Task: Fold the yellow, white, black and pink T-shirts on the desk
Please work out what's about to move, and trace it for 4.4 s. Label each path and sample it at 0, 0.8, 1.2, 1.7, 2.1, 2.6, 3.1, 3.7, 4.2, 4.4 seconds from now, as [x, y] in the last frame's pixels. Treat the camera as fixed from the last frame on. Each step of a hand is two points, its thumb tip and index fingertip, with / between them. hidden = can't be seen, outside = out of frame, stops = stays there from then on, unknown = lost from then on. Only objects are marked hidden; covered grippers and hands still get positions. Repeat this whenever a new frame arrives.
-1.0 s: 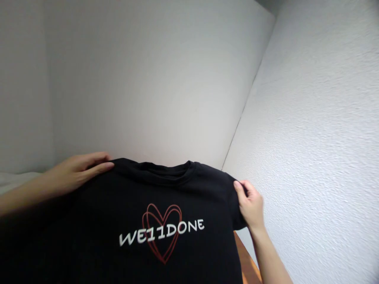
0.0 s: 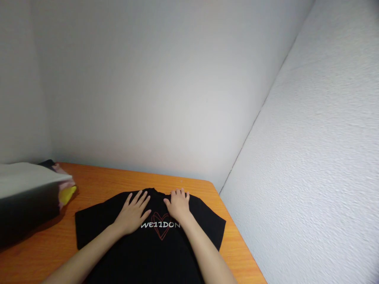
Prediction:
black T-shirt with heart print: [153, 245] [150, 242] [154, 245] [153, 246] [154, 247] [154, 246] [154, 252] [149, 267] [153, 271] [156, 255]
left hand: [150, 212]/[150, 198] [149, 212]/[151, 199] [149, 213]/[151, 199] [148, 213]/[151, 199] [147, 212]/[151, 199] [147, 211]/[151, 199] [147, 213]/[150, 204] [127, 254]/[132, 229] [139, 266]/[144, 240] outside
right hand: [166, 200]/[172, 195] [152, 184]/[157, 185] [176, 183]/[180, 188] [182, 189]/[185, 190] [180, 200]/[188, 195] unknown

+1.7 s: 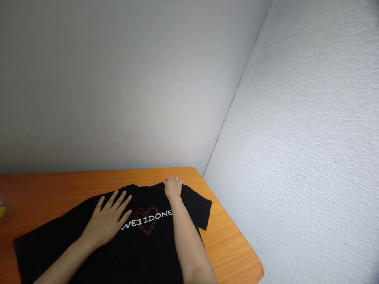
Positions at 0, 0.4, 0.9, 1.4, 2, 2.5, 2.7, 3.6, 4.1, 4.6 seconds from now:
black T-shirt with heart print: [139, 245] [140, 246] [141, 244] [141, 251] [135, 270] [141, 273] [143, 252] [147, 281] outside outside
left hand: [128, 213]/[130, 197] [127, 212]/[131, 197] [127, 210]/[130, 196] [126, 213]/[129, 203] [105, 267]/[109, 237] [121, 275]/[124, 245] outside outside outside outside
right hand: [165, 180]/[168, 180] [164, 191]/[172, 184] unknown

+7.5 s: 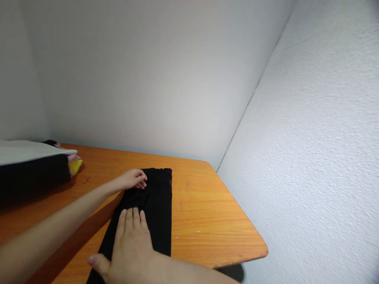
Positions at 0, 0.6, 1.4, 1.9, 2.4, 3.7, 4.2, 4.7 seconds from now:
black T-shirt with heart print: [148, 221] [143, 223] [133, 237] [134, 246] [134, 255] [140, 210] [137, 214] [163, 223]
left hand: [149, 179]/[146, 183] [135, 199]/[145, 184] [128, 208]/[140, 192] [106, 256]/[130, 216] outside/[121, 265] [142, 210]/[141, 192] unknown
right hand: [86, 261]/[123, 212] [93, 244]/[121, 202] outside/[149, 253] outside/[157, 246] outside/[154, 275] [142, 210]/[155, 191] [148, 210]/[164, 193] [181, 214]/[188, 201]

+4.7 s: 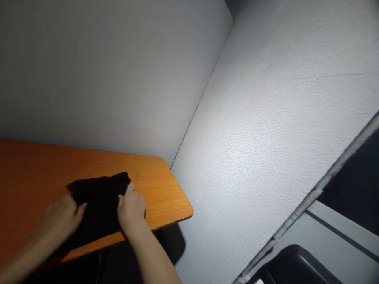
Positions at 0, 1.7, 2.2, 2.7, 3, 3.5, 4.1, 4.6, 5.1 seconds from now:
black T-shirt with heart print: [99, 207] hidden hidden hidden [175, 200] [179, 200] stops
white T-shirt: hidden outside outside [6, 135] [34, 231] [31, 225] [18, 238] [42, 193] [65, 149]
left hand: [91, 200]/[81, 196] outside outside outside [9, 192]/[17, 198] outside/[71, 268] outside/[7, 211] outside outside

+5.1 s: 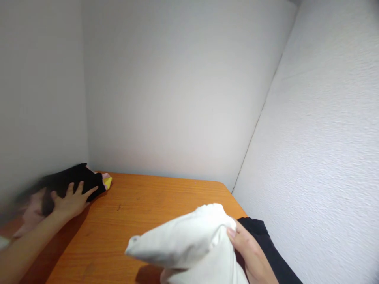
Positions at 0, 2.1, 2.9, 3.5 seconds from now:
white T-shirt: [195, 245] [169, 222] [160, 232] [168, 225]
left hand: [90, 195]/[96, 188] [125, 157]/[119, 160] [115, 190]/[119, 189] [151, 195]/[149, 187]
right hand: [227, 230]/[211, 222] [226, 167]/[229, 174] [188, 208]/[193, 200] [196, 194]/[200, 189]

